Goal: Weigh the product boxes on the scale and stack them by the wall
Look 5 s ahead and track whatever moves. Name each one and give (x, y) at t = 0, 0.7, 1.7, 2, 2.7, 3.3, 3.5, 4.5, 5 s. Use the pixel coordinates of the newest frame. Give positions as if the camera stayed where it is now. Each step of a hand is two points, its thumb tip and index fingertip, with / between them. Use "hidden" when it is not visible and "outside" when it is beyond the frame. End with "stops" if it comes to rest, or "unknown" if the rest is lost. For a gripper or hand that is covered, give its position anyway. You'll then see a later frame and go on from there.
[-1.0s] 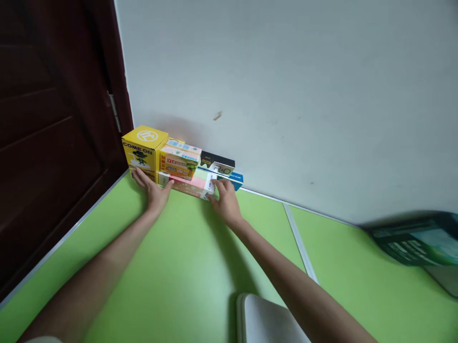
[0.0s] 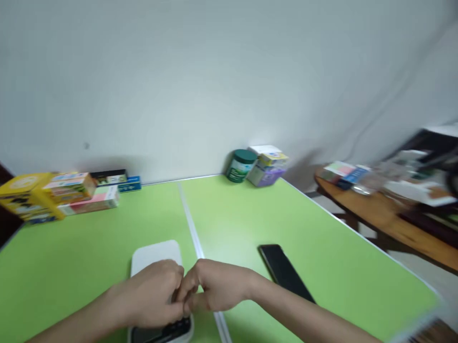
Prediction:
yellow soap box: (273, 158) (273, 158) (273, 158) (282, 160) (254, 191) (237, 265) (244, 275) (161, 275) (140, 242)
white and blue soap box: (271, 166) (271, 166) (271, 166) (285, 167) (264, 219) (238, 282) (216, 270) (242, 264) (242, 264)
left hand: (189, 300)/(180, 306) (256, 214)/(260, 218) (276, 180)/(270, 159) (289, 180)/(277, 158) (261, 256)/(227, 203) outside/(215, 276) outside/(220, 288) (136, 312)/(130, 273) (124, 258)/(127, 234)
right hand: (190, 311)/(177, 314) (279, 216)/(274, 210) (296, 166)/(298, 159) (294, 162)/(290, 157) (262, 237)/(253, 199) (258, 300)/(257, 271) (267, 313)/(265, 285) (184, 295)/(187, 262) (148, 250)/(149, 229)

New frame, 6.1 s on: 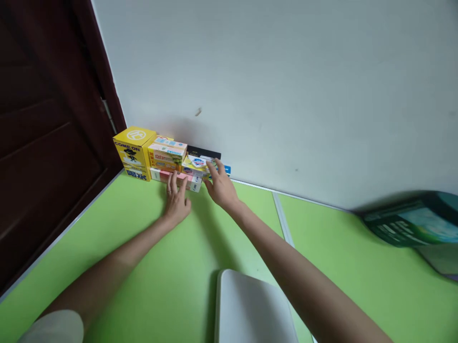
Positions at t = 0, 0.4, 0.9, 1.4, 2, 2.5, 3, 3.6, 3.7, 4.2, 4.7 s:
white and blue soap box: outside outside outside (259, 334) (248, 323) (221, 169) (200, 160) (197, 157) stops
left hand: (187, 201)/(191, 179) outside outside outside/(269, 315) outside/(232, 295) (199, 209)/(201, 184) (191, 194)/(194, 171) outside/(254, 333) outside outside outside
right hand: (209, 179)/(206, 163) outside outside outside outside/(267, 320) (229, 182)/(228, 169) (212, 168)/(205, 158) (276, 335)/(255, 330) outside outside outside

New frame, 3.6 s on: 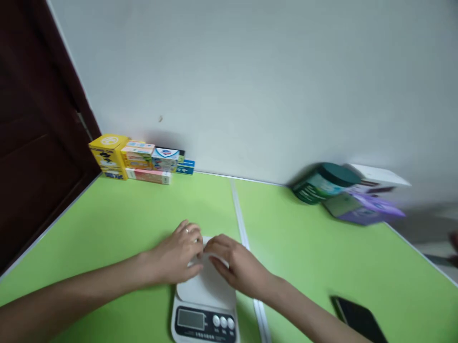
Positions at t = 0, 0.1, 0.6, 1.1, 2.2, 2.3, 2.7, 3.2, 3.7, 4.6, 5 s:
purple tissue pack: (364, 209) (364, 209) (364, 209) (364, 209) (359, 245) (356, 251) (252, 257) (212, 261) (212, 265) (204, 257) (178, 195)
left hand: (201, 266)/(200, 262) (226, 310)/(217, 308) (343, 289)/(348, 283) (342, 230)/(341, 208) (340, 280)/(331, 241) (332, 291)/(319, 245) (216, 303)/(213, 256) (181, 299)/(173, 254) (185, 306)/(178, 259) (165, 281)/(167, 242) (126, 189)/(112, 166)
right hand: (211, 257)/(200, 259) (227, 299)/(223, 309) (388, 304)/(369, 289) (376, 233)/(396, 225) (379, 265)/(380, 263) (373, 275)/(370, 269) (279, 312)/(272, 282) (249, 303)/(246, 271) (233, 302)/(229, 274) (214, 274)/(218, 238) (186, 190)/(194, 195)

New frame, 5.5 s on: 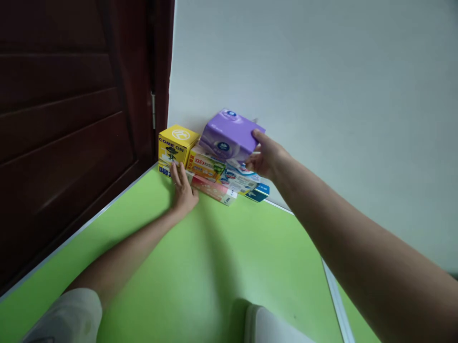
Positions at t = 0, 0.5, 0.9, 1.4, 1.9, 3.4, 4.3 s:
purple tissue pack: (230, 136) (220, 135) stops
left hand: (192, 190)/(180, 161) (190, 190)/(180, 163) outside/(277, 333) unknown
right hand: (251, 128)/(247, 145) (251, 148)/(250, 153) outside unknown

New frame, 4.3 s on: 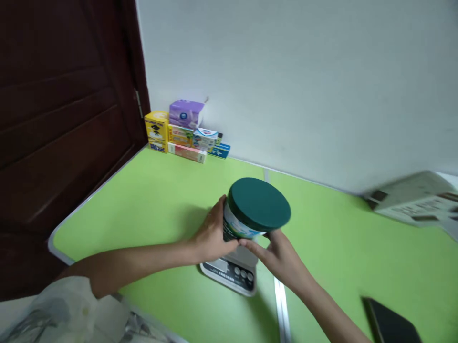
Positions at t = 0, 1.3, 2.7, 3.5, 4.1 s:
green lidded tub: (253, 211) (153, 139) hidden hidden (153, 141)
white Super Meal box: (419, 200) (419, 200) (419, 200) outside (409, 243)
left hand: (244, 243)/(226, 195) (161, 158)/(140, 145) (385, 239)/(393, 218) (388, 223)/(398, 201) (344, 254)/(337, 220)

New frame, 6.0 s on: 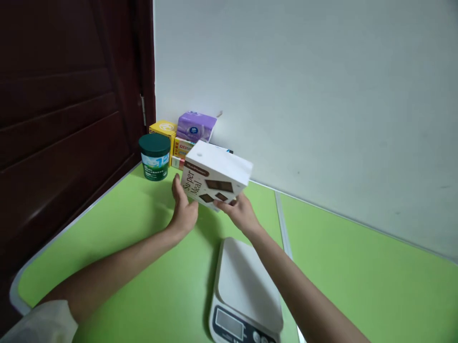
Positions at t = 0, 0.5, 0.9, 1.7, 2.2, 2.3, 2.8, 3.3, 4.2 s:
white Super Meal box: (216, 177) (192, 162) (192, 160) (191, 158) (262, 203) (295, 245) (357, 317) (343, 286) outside
left hand: (195, 205)/(178, 174) (188, 197)/(179, 170) (186, 198)/(180, 171) (197, 211)/(209, 192) (201, 221)/(186, 176) (217, 245)/(206, 188) (246, 275)/(232, 210) (276, 286)/(253, 237) (430, 272)/(446, 245)
right hand: (215, 200)/(220, 185) (196, 184)/(204, 172) (198, 188)/(202, 183) (197, 166)/(211, 147) (276, 216)/(273, 174) (315, 259)/(301, 199) (373, 337)/(350, 243) (321, 322)/(311, 254) outside

